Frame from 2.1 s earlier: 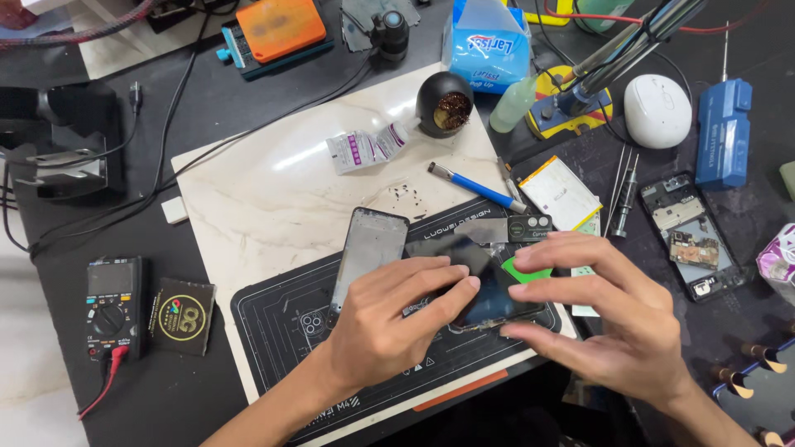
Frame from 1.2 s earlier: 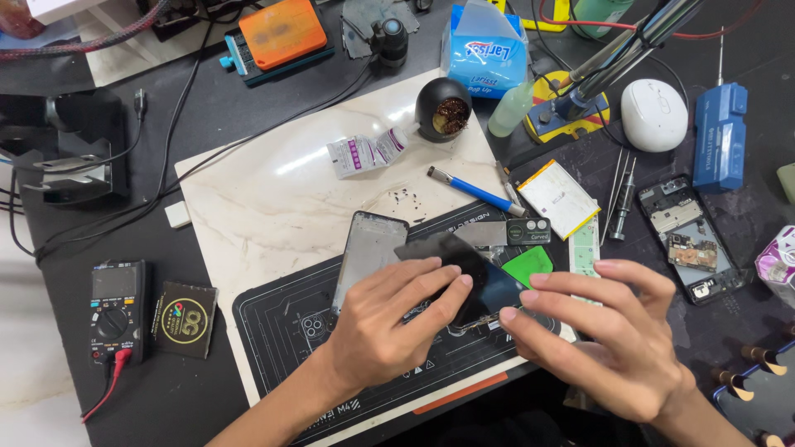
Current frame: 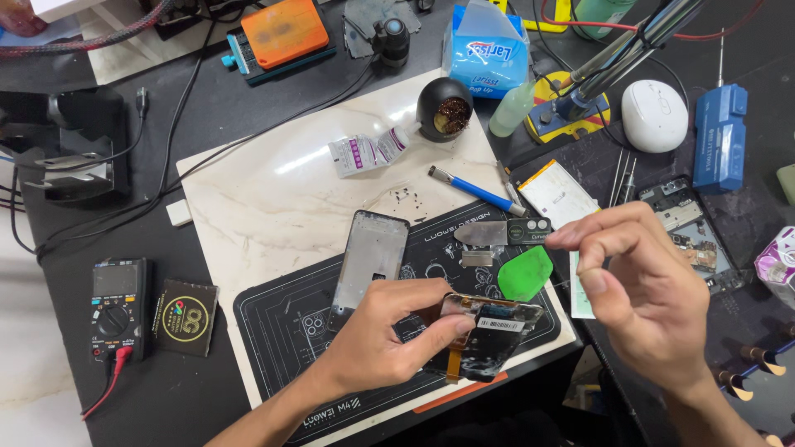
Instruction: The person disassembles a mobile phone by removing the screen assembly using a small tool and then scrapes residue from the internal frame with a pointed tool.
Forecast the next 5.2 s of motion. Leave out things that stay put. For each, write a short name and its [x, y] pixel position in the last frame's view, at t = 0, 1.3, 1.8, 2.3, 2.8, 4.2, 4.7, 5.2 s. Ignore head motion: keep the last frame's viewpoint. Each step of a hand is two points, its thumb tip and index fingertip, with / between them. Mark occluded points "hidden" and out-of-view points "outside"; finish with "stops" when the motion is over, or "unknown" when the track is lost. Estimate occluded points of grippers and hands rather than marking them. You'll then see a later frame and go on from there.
black phone screen assembly: [484, 335] [410, 218] [404, 210] [379, 191] [431, 262] [455, 266] [474, 225] [474, 222]
left hand: [466, 324]/[453, 327] [356, 205]/[378, 189] [351, 207]/[373, 191] [327, 194]/[346, 175] [415, 250]/[420, 260] [444, 300]/[471, 280] [451, 295]/[471, 280] [448, 298]/[463, 280]
right hand: [587, 270]/[579, 270] [486, 292]/[482, 275] [493, 263]/[488, 261] [473, 275]/[473, 264] [506, 244]/[505, 237] [530, 246]/[509, 276] [504, 258]/[511, 257] [507, 257]/[515, 253]

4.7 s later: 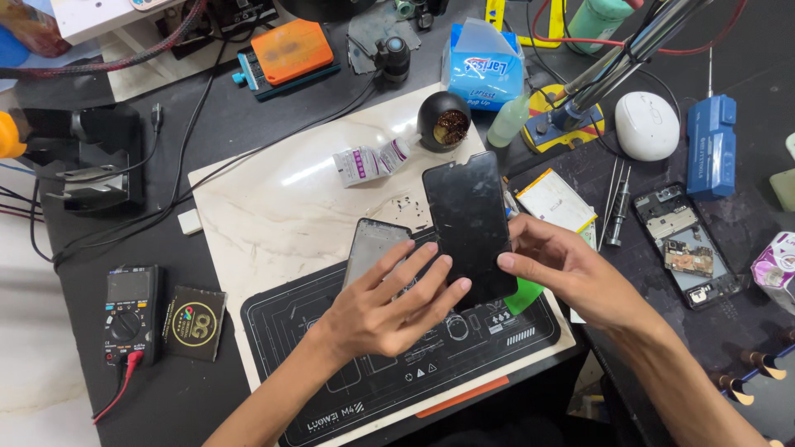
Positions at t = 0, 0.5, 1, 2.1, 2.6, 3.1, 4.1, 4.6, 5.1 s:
black phone screen assembly: [471, 231] [471, 229] [471, 229] [458, 232] [471, 221] [476, 218] [442, 256] [414, 216] [419, 225]
left hand: [449, 300]/[469, 285] [447, 303]/[461, 284] [448, 298]/[459, 284] [443, 299]/[450, 287] [422, 279]/[434, 269] [376, 216]/[369, 218] [413, 249]/[417, 233] [377, 214]/[382, 197] [384, 217]/[386, 204]
right hand: [501, 263]/[508, 262] [503, 262]/[512, 258] [503, 259]/[507, 256] [487, 261]/[493, 260] [497, 249]/[505, 250] [501, 247]/[509, 247] [475, 286]/[479, 284] [490, 247]/[472, 249] [468, 283]/[473, 265]

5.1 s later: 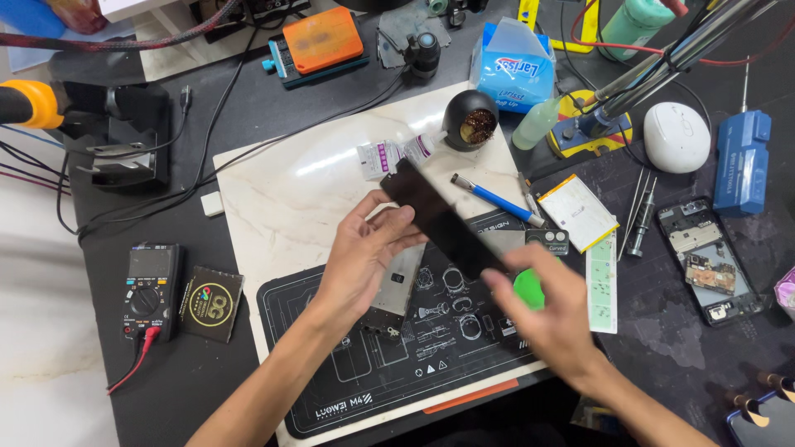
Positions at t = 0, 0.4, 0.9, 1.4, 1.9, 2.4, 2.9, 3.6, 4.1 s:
black phone screen assembly: [441, 223] [442, 239] [413, 222] [310, 155] [313, 167] [298, 192] [293, 198] stops
phone frame with silver plate: [395, 281] [395, 281] [395, 281] [395, 281] [395, 281] [395, 281] [392, 265] [502, 243] [491, 246]
left hand: [407, 212]/[410, 200] [407, 213]/[434, 212] [420, 227]/[420, 196] [291, 183]/[295, 163] [315, 197]/[302, 164] [308, 220]/[295, 183] [419, 294]/[386, 226] [467, 293]/[423, 190] [459, 293]/[439, 221]
right hand: [487, 284]/[494, 266] [467, 316]/[461, 290] [468, 323]/[446, 294] [467, 310]/[451, 291] [499, 266]/[488, 247] [505, 261]/[495, 243] [502, 260]/[494, 242] [506, 254]/[487, 233] [552, 243]/[565, 244]

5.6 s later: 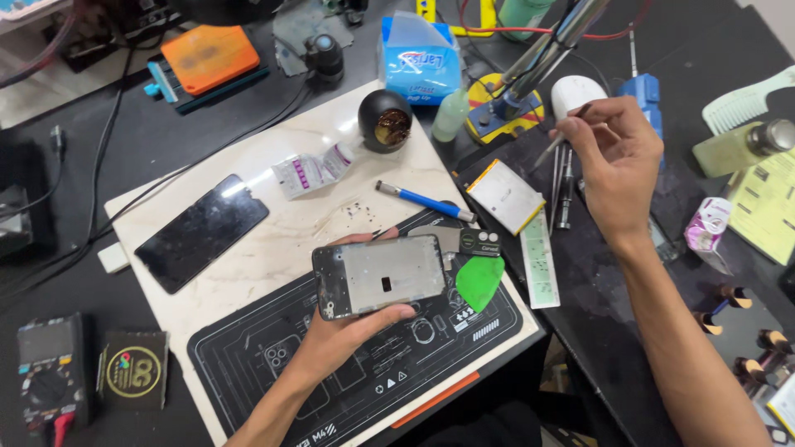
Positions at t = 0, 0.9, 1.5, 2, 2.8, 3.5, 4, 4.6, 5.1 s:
phone frame with silver plate: [379, 274] [337, 352] [332, 291] [334, 270] stops
silver scalpel: [565, 134] [559, 228] [464, 319] [464, 328] [452, 340] [441, 328] [437, 333] [430, 320] [423, 313]
left hand: [408, 313]/[375, 239] [335, 423]/[326, 289] [339, 285]/[346, 268] [340, 262]/[334, 253] [338, 264]/[301, 224] [338, 263]/[306, 225] [335, 262]/[297, 219] stops
right hand: [566, 122]/[579, 117] [511, 232]/[506, 217] [435, 308]/[429, 282] [431, 315]/[433, 299] [421, 325]/[426, 310] [411, 316]/[417, 300] [404, 312]/[409, 297] [399, 307]/[403, 291] [396, 302]/[398, 286]

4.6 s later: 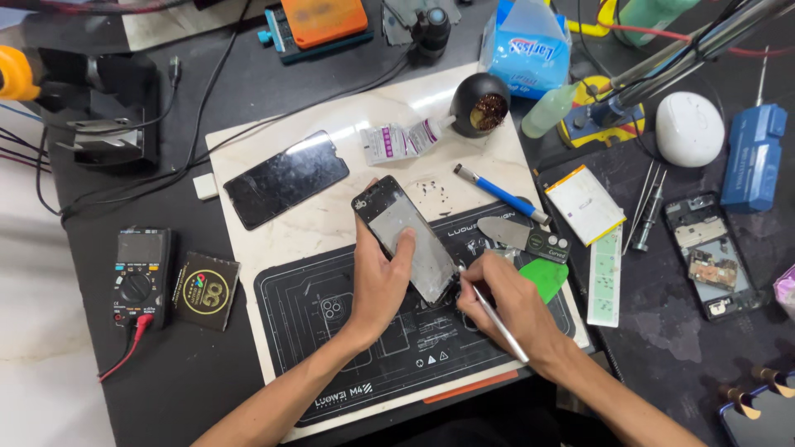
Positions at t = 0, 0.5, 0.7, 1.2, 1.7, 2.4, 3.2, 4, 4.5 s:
phone frame with silver plate: [406, 241] [404, 241] [403, 241] [404, 240] [402, 241] [398, 234] [397, 228] stops
silver scalpel: [489, 309] [484, 300] [480, 295] [487, 300] [473, 284] [489, 251] [486, 244] stops
blue-handled tool: [502, 194] [502, 194] [502, 194] [502, 194] [502, 194] [502, 194] [499, 180] [458, 218] [483, 263]
left hand: [409, 230]/[381, 183] [407, 232]/[380, 184] [408, 233]/[377, 183] [406, 231]/[375, 181] [409, 233]/[378, 182] [402, 227]/[370, 177] [405, 222]/[372, 167] [402, 222]/[367, 165] [404, 225]/[374, 167]
right hand: [460, 290]/[468, 274] [457, 283]/[463, 268] [455, 279]/[462, 264] [451, 276]/[462, 263] [446, 269]/[457, 257] [498, 256]/[474, 235] [497, 214]/[509, 175] [431, 219]/[443, 204] [461, 272]/[471, 249]

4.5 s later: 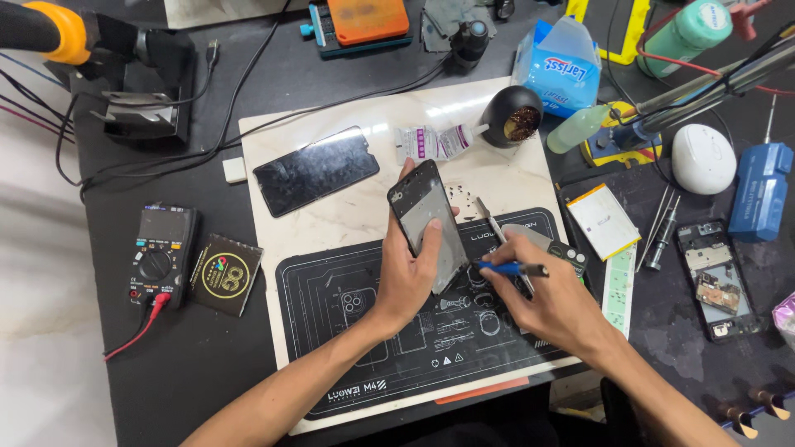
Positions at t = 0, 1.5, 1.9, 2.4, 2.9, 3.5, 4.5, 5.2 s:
phone frame with silver plate: [429, 227] [461, 238] [449, 240] [399, 186] [409, 207] [423, 222] [429, 247] [428, 248]
silver scalpel: [501, 238] [501, 238] [501, 238] [501, 238] [501, 238] [539, 253] [530, 339] [526, 346]
blue-handled tool: [509, 268] [566, 243] [568, 244] [584, 215] [547, 205] [556, 211] stops
left hand: [435, 225]/[410, 165] [428, 239]/[492, 215] [430, 245]/[480, 220] [408, 194]/[405, 171] [410, 201]/[408, 181] [429, 222]/[407, 179] [440, 236]/[448, 228] [437, 235]/[446, 229]
right hand: [487, 276]/[499, 254] [532, 246]/[555, 233] [533, 246]/[555, 232] [556, 237]/[563, 213] [546, 230]/[558, 196] [556, 278]/[568, 259] [507, 324]/[518, 310] [502, 322]/[516, 314]

